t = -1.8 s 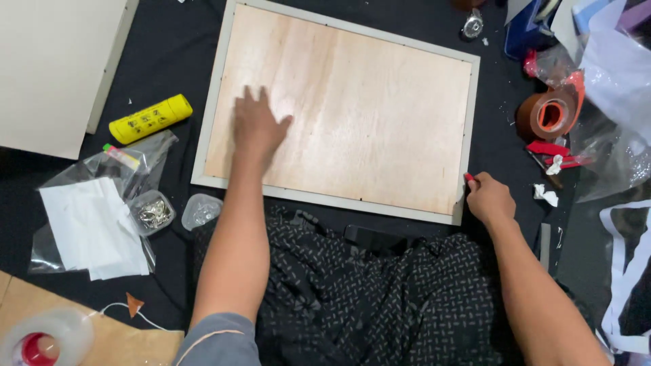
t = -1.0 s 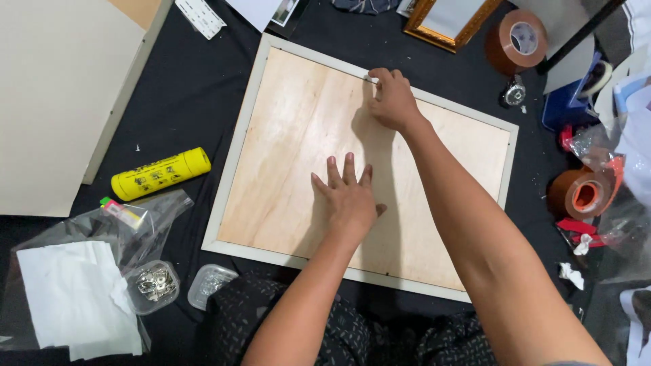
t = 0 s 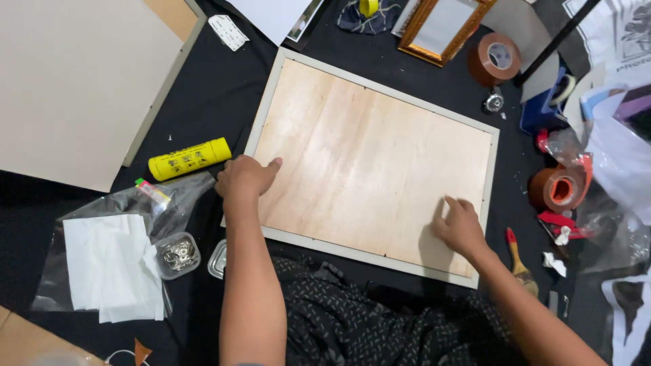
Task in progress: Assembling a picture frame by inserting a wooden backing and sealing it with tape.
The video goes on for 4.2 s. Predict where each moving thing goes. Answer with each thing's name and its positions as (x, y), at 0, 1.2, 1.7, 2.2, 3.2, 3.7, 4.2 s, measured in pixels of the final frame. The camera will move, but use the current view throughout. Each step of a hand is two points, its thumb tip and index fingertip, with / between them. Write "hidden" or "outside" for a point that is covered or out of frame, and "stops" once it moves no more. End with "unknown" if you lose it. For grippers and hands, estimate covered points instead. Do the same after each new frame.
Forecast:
large picture frame with plywood backing: (368, 169) (391, 132) (588, 173) (598, 227) (383, 165) (389, 181) (389, 181)
paintbrush with red-tipped wooden handle: (520, 266) (520, 266) (520, 266) (520, 266) (520, 266) (502, 255) (511, 259)
left hand: (277, 161)/(244, 165) (238, 126)/(275, 92) outside outside (260, 156)/(243, 160) (437, 289)/(444, 255) (395, 272)/(397, 266)
right hand: (438, 220)/(446, 199) (445, 259)/(464, 232) (455, 264)/(452, 262) (453, 267)/(454, 268) (456, 253)/(467, 240) (486, 244)/(491, 240) (499, 238)/(508, 230)

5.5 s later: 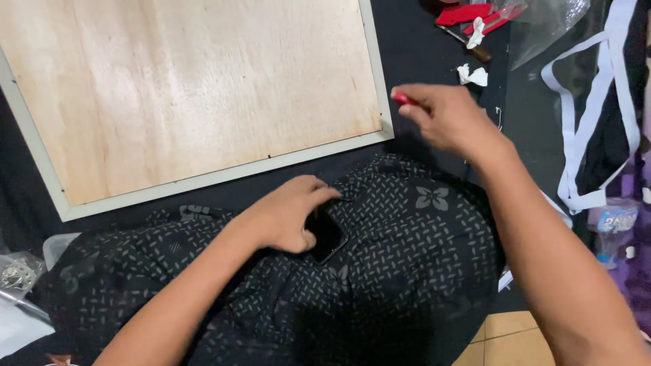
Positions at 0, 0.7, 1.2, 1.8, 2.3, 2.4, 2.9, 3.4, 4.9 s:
paintbrush with red-tipped wooden handle: (439, 116) (411, 114) (406, 117) (412, 137) (403, 134) (403, 133) (393, 134) (371, 130) (142, 231)
left hand: (307, 237)/(333, 193) (353, 154)/(366, 105) (354, 154)/(366, 103) (356, 153)/(365, 106) (362, 152)/(372, 105) (362, 153)/(372, 106) (363, 152)/(373, 105) (240, 181)/(223, 139) (117, 197)/(86, 144)
right hand: (405, 112)/(395, 95) (378, 139)/(385, 130) (373, 128)/(384, 129) (397, 122)/(399, 122) (395, 120)/(394, 125) (395, 122)/(393, 126) (390, 128)/(392, 122) (385, 105)/(393, 105) (229, 181)/(236, 170)

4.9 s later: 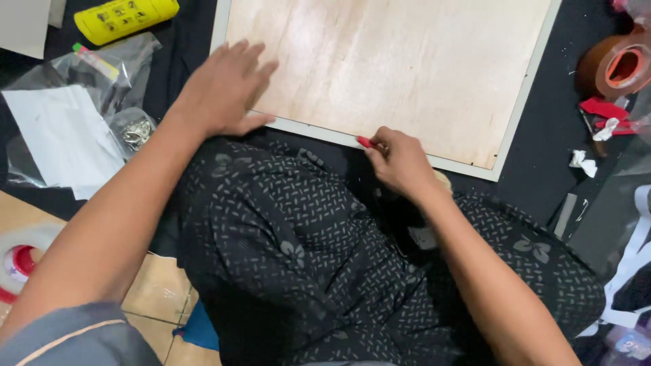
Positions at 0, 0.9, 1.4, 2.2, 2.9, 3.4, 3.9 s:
large picture frame with plywood backing: (381, 46) (381, 46) (373, 53) (371, 36) (379, 35) stops
paintbrush with red-tipped wooden handle: (405, 165) (361, 152) (362, 132) (272, 129) (271, 121) (270, 58) (255, 35)
left hand: (270, 120)/(276, 64) (274, 142)/(293, 112) (241, 117)/(208, 71) (206, 99)/(205, 97) (214, 98)/(217, 92) (223, 101)/(218, 86) (226, 104)/(220, 88)
right hand: (370, 153)/(374, 146) (324, 141)/(327, 140) (326, 128)/(327, 131) (233, 122)/(243, 123) (233, 115)/(242, 117) (248, 72)/(242, 80) (228, 62)/(239, 71)

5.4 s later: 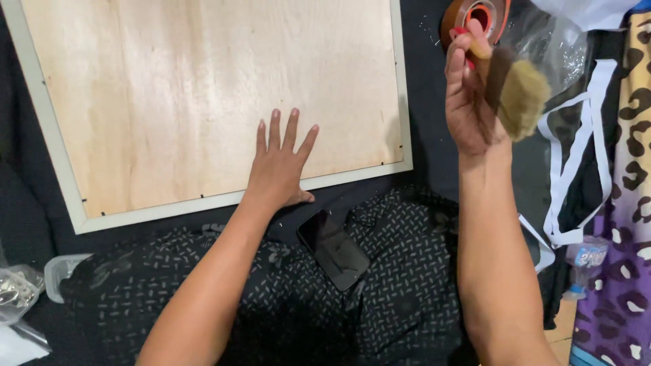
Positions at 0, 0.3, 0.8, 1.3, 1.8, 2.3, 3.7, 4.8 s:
paintbrush with red-tipped wooden handle: (494, 73) (538, 75) (450, 89) (436, 83) (398, 93) (450, 30) outside outside
left hand: (308, 199)/(314, 125) (307, 198)/(308, 126) (293, 128)/(248, 76) (289, 136)/(250, 87) (289, 135)/(250, 85) (291, 135)/(253, 86) (299, 134)/(255, 82) (299, 133)/(254, 77)
right hand: (499, 59)/(475, 27) (533, 52)/(496, 40) (416, 64)/(422, 66) (405, 61)/(412, 63) (380, 63)/(392, 56) (418, 4)/(418, 9) outside outside

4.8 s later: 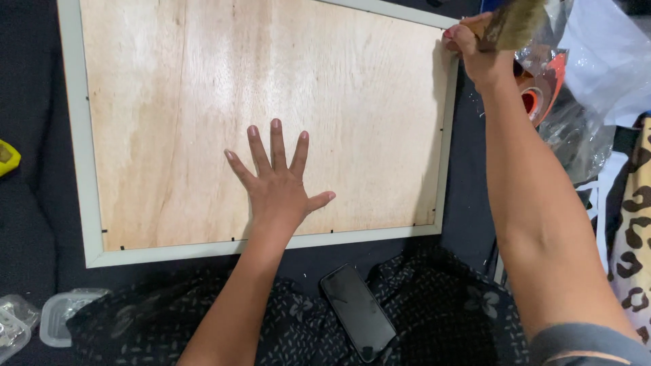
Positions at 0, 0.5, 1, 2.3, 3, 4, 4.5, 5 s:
paintbrush with red-tipped wooden handle: (490, 28) (493, 27) (475, 52) (413, 17) (398, 27) outside outside outside
left hand: (333, 193)/(299, 132) (333, 192)/(299, 131) (334, 191)/(300, 129) (335, 190)/(304, 130) (298, 167)/(263, 108) (292, 168)/(259, 106) (241, 129)/(178, 90) (245, 132)/(175, 88)
right hand: (456, 29)/(458, 26) (456, 24)/(461, 20) (446, 35)/(460, 28) (376, 14)/(381, 10) (361, 9)/(372, 7) outside outside outside

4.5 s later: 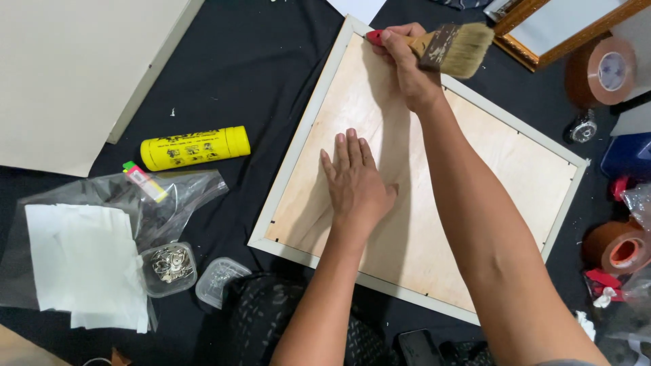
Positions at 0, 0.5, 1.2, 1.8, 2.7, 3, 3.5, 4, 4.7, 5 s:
large picture frame with plywood backing: (419, 181) (419, 181) (419, 181) (419, 181) (419, 181) (439, 199) (415, 190) (435, 202) (452, 204) (425, 197)
paintbrush with red-tipped wooden handle: (429, 47) (399, 66) (388, 21) (392, 38) (546, 288) (560, 307) (564, 303) (548, 301) stops
left hand: (392, 184)/(359, 140) (393, 187)/(358, 139) (395, 184)/(360, 138) (393, 184)/(360, 138) (401, 193)/(377, 145) (338, 154)/(316, 136) (329, 152)/(311, 141) (340, 160)/(329, 157) (300, 191)/(267, 177) (389, 332)/(424, 256)
right hand: (387, 35)/(386, 37) (364, 46)/(373, 37) (352, 40)/(354, 27) (357, 49)/(361, 31) (542, 302)/(536, 304) (548, 313)/(546, 316) (561, 318)/(586, 314) (526, 305)/(519, 308) (504, 304)/(519, 316) (503, 299)/(530, 287)

